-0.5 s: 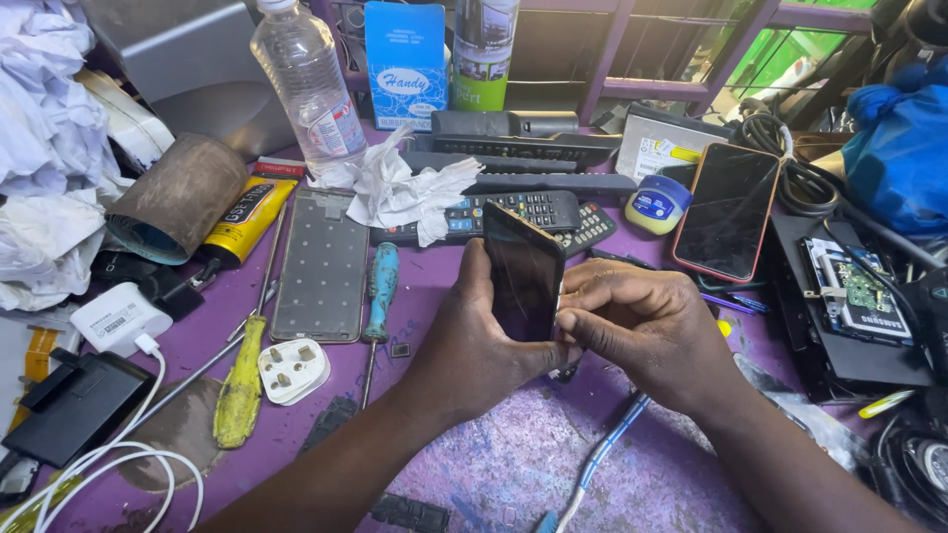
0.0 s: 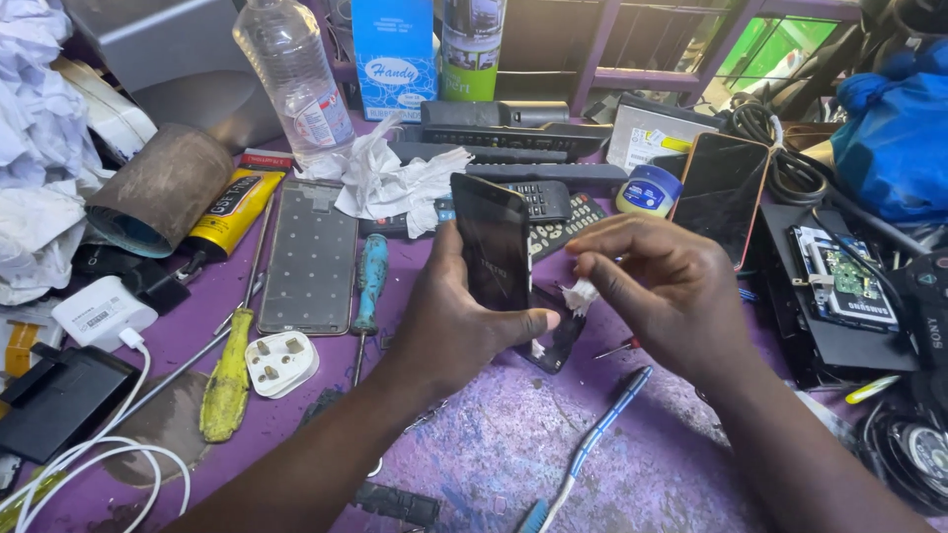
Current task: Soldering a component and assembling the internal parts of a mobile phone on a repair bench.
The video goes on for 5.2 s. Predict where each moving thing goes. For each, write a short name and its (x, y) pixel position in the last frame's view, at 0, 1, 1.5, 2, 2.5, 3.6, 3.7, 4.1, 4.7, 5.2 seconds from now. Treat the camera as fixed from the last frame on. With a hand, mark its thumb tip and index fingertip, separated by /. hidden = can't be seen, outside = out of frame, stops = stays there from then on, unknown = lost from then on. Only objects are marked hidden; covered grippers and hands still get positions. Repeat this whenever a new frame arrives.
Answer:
black smartphone: (493, 244) (497, 245) (501, 248) (505, 247) (511, 249) stops
blue-purple phone back cover: hidden hidden (642, 229) (677, 247) stops
small white tissue wad: (579, 296) (623, 262) (639, 250) (627, 283) hidden hidden hidden hidden hidden hidden
right hand: (575, 263)/(573, 266) (588, 293)/(574, 291) (642, 237)/(626, 229) (572, 279)/(561, 275) (550, 302)/(548, 303) (548, 299)/(549, 300) (550, 292)/(551, 294) (551, 304)/(548, 308) (542, 315)/(550, 314) (551, 290)/(553, 286)

